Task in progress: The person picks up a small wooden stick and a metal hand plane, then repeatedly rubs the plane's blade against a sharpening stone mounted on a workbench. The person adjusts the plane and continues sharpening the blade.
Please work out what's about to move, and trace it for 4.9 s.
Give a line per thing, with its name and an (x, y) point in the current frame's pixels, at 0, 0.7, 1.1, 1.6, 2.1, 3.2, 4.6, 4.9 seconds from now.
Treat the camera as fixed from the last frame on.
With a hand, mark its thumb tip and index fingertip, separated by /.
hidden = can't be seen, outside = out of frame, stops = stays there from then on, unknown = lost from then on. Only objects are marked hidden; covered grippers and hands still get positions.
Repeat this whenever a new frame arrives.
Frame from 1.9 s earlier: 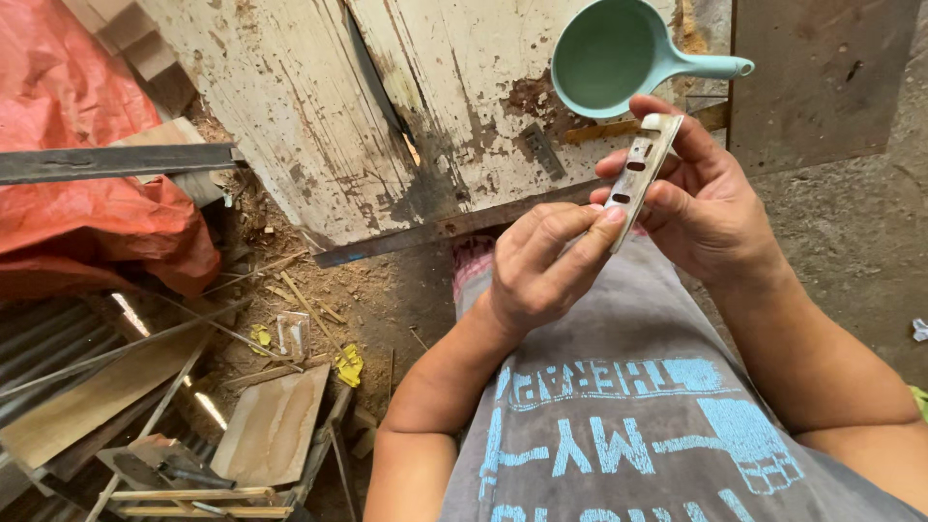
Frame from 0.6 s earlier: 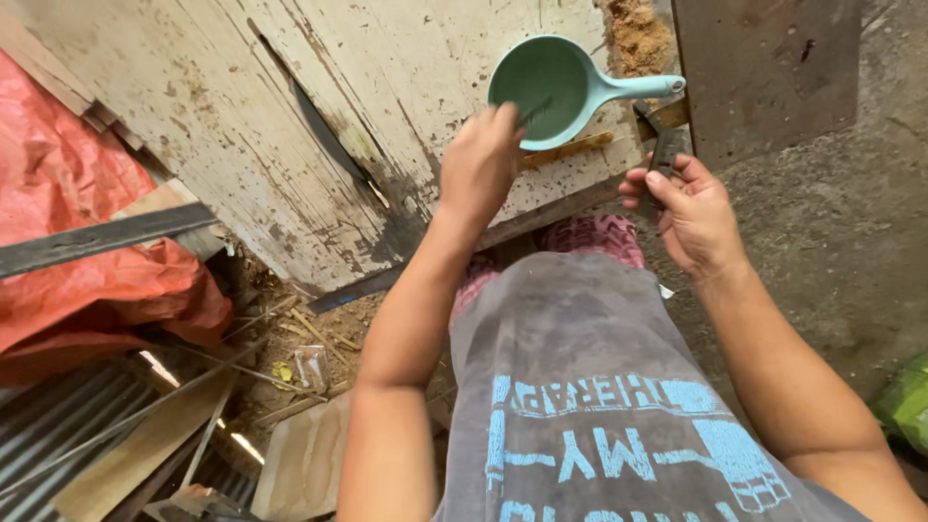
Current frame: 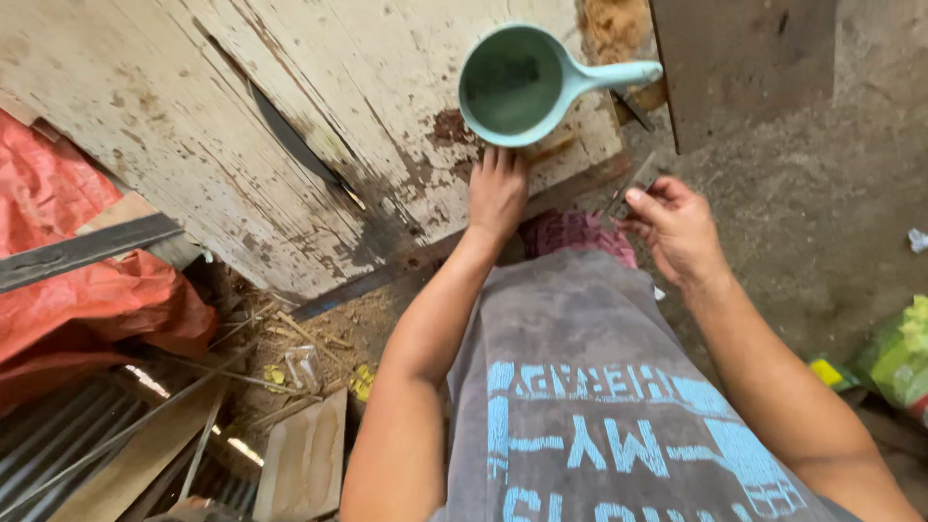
slotted metal planer blade: (632, 184) (507, 244) (408, 342) (368, 411) hidden (356, 309) (349, 264) (343, 241)
small orange-brown wooden stick: (542, 154) (464, 260) (443, 321) (404, 374) hidden (386, 278) (377, 240) (373, 223)
left hand: (518, 175)/(517, 160) (444, 299)/(443, 275) (408, 396)/(394, 380) (377, 455)/(357, 440) (363, 489)/(348, 491) (349, 328)/(346, 307) (341, 279)/(336, 260) (332, 256)/(330, 237)
right hand: (637, 197)/(636, 188) (510, 245)/(506, 235) (441, 333)/(432, 324) (394, 392)/(383, 384) (387, 415)/(395, 424) (367, 300)/(362, 288) (352, 255)/(352, 248) (349, 231)/(346, 227)

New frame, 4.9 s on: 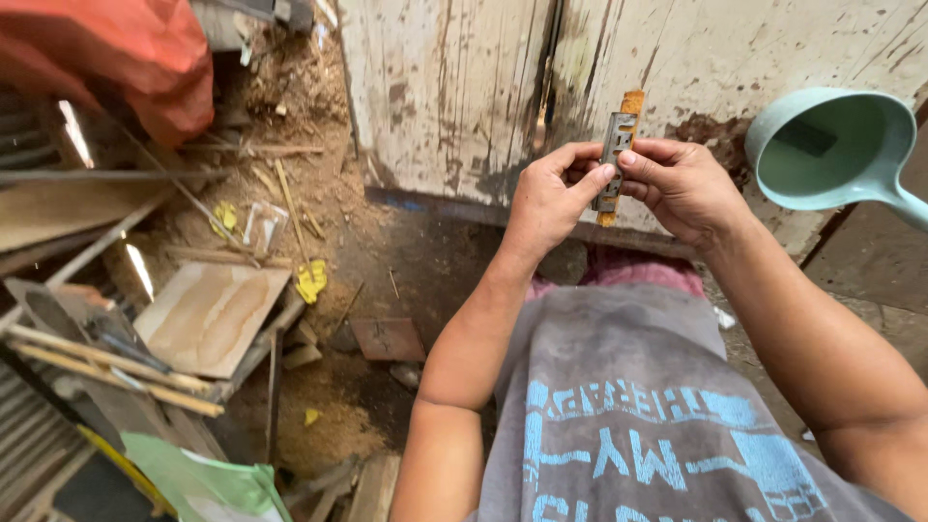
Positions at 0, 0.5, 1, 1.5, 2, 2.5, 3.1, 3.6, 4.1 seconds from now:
slotted metal planer blade: (615, 161) (627, 105) (616, 88) (602, 70) (594, 60) (564, 54) (581, 66) (572, 58) (569, 52)
small orange-brown wooden stick: (621, 160) (630, 106) (618, 91) (606, 71) (598, 59) (571, 56) (587, 67) (580, 58) (573, 59)
left hand: (610, 169)/(607, 148) outside outside outside outside outside outside stops
right hand: (629, 155)/(614, 147) (641, 98)/(633, 98) (630, 87)/(621, 89) (619, 64)/(610, 64) (611, 51)/(601, 52) (569, 49)/(570, 48) (587, 71)/(585, 68) (578, 59)/(581, 52) (572, 52)/(579, 37)

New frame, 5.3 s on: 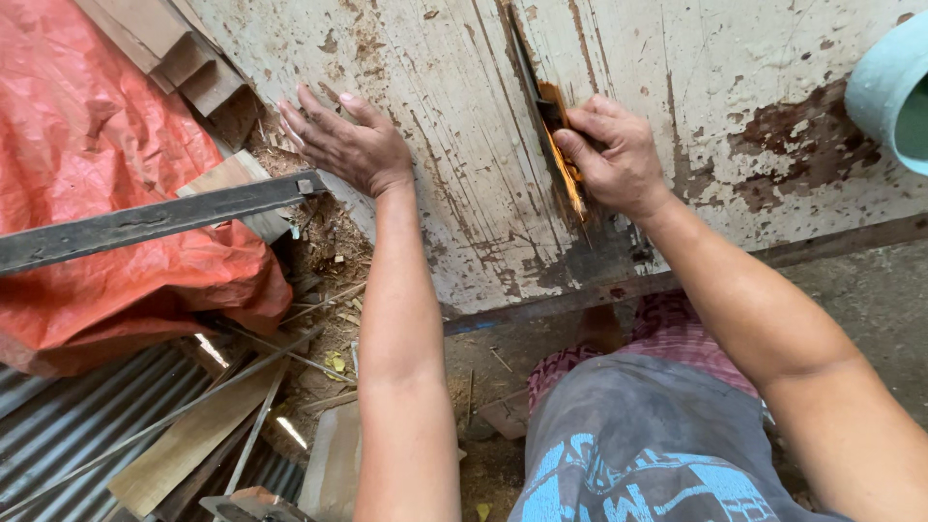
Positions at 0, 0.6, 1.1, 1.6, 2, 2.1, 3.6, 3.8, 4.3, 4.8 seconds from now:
slotted metal planer blade: (555, 138) (551, 135) (555, 134) (565, 91) (562, 116) stops
small orange-brown wooden stick: (564, 142) (560, 138) (563, 137) (574, 95) (570, 121) (568, 118) stops
left hand: (342, 99)/(296, 87) (340, 100)/(292, 88) (346, 97)/(295, 86) (344, 59)/(298, 54) (341, 80)/(292, 70) (340, 78)/(292, 67) (345, 85)/(291, 74) stops
right hand: (557, 135)/(558, 122) (553, 134)/(550, 120) (553, 132)/(548, 123) (574, 96)/(576, 92) (564, 118)/(564, 112) (564, 116)/(566, 110) (556, 119)/(551, 111) stops

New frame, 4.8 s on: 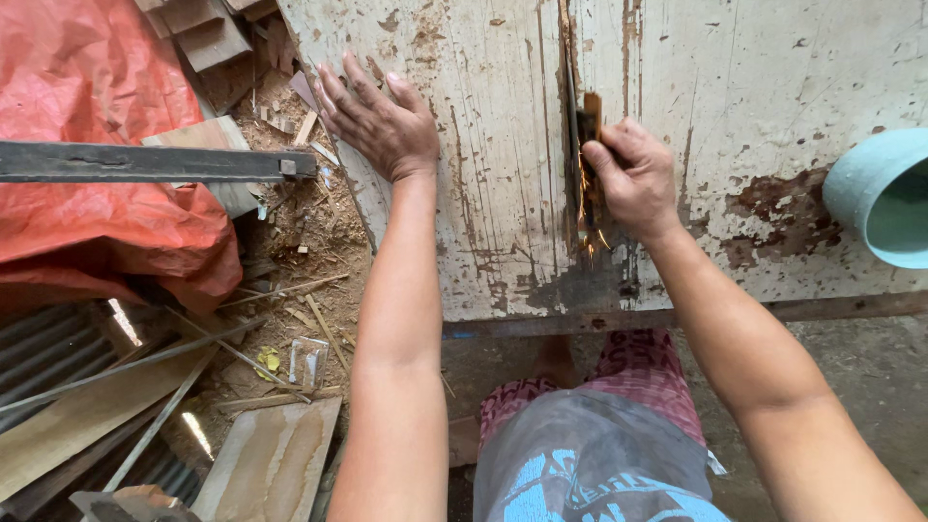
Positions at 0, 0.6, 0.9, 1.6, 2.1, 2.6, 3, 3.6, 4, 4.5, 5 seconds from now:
slotted metal planer blade: (587, 148) (588, 146) (588, 145) (587, 145) (589, 145) (585, 138) (593, 144) outside outside outside hidden
small orange-brown wooden stick: (594, 151) (596, 149) (593, 150) (593, 150) (594, 151) (591, 144) (599, 148) outside outside (774, 305) (770, 239)
left hand: (389, 79)/(340, 54) (388, 77)/(342, 54) (388, 73)/(345, 48) (389, 75)/(344, 50) (387, 72)/(342, 47) (389, 76)/(344, 51) (390, 71)/(345, 46) (388, 69)/(345, 45) (391, 66)/(349, 43) (408, 179)/(354, 159) (543, 409)/(541, 396)
right hand: (587, 149)/(584, 143) (591, 151)/(589, 137) (595, 144)/(592, 137) (593, 140)/(594, 129) (594, 142)/(589, 130) (593, 139)/(592, 126) (597, 143)/(596, 141) outside outside (769, 307)/(790, 294) (917, 165)/outside

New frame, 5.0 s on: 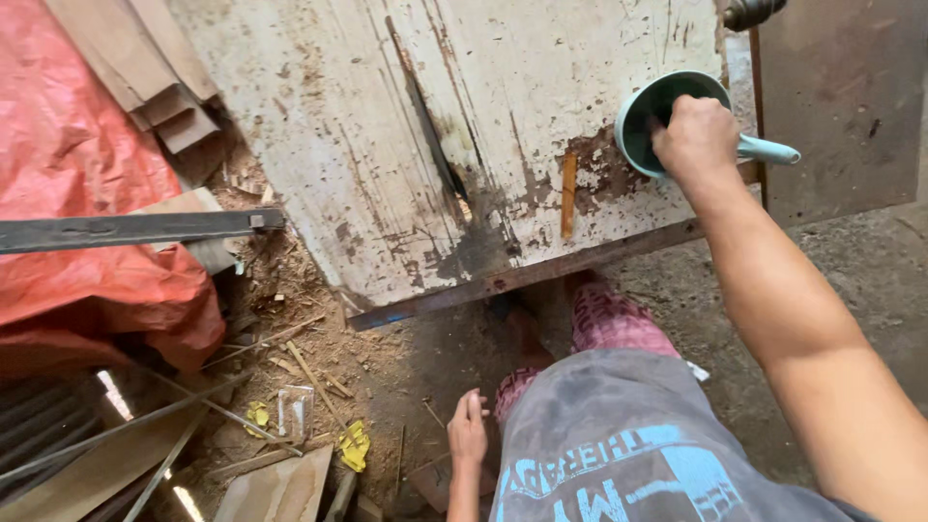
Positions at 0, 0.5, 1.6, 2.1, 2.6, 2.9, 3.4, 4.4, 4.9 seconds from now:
slotted metal planer blade: hidden hidden (678, 97) (664, 125) (686, 111) (695, 117) (711, 120) (722, 120) (749, 126)
left hand: (472, 399)/(475, 392) (471, 350)/(468, 337) (675, 119)/(651, 109) (638, 127)/(640, 122) (657, 113)/(667, 106) (662, 117)/(675, 107) (672, 117)/(687, 104) (685, 128)/(693, 113) (696, 139)/(707, 121)
right hand: (659, 131)/(680, 126) (634, 125)/(646, 122) (712, 97)/(707, 94) (699, 125)/(686, 117) (735, 117)/(724, 104) (738, 120)/(724, 105) (756, 123)/(733, 103) (780, 120)/(766, 94) (823, 127)/(803, 103)

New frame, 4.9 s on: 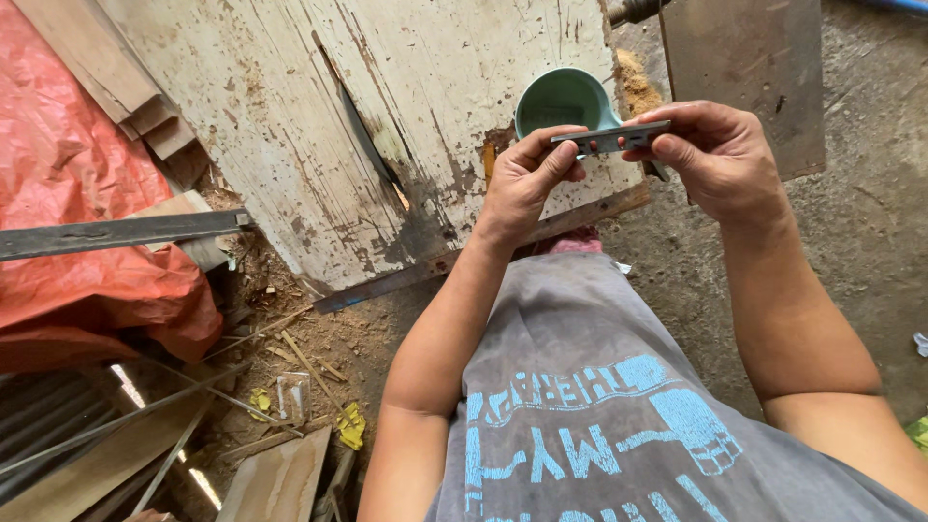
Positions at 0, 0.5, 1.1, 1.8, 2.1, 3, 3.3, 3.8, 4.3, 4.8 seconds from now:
slotted metal planer blade: (610, 139) (611, 150) (611, 160) (590, 181) (593, 181) (563, 173) (570, 182) (583, 188) (583, 201) (545, 203)
small orange-brown wooden stick: (489, 161) (489, 161) (489, 161) (489, 161) (489, 161) (489, 161) (489, 161) (489, 161) (489, 161) (508, 195)
left hand: (569, 151)/(581, 132) (568, 163)/(579, 143) (598, 221)/(604, 197) (592, 227)/(587, 202) (596, 227)/(588, 203) (521, 184)/(534, 171) (528, 193)/(545, 173) (549, 205)/(547, 186) (504, 221)/(487, 216) (535, 219)/(523, 192)
right hand: (662, 142)/(648, 119) (675, 151)/(662, 115) (659, 141)/(624, 121) (621, 154)/(588, 135) (618, 154)/(592, 130) (610, 174)/(600, 152) (620, 180)/(606, 156) (587, 200)/(570, 184) (579, 204)/(571, 194) (548, 213)/(543, 195)

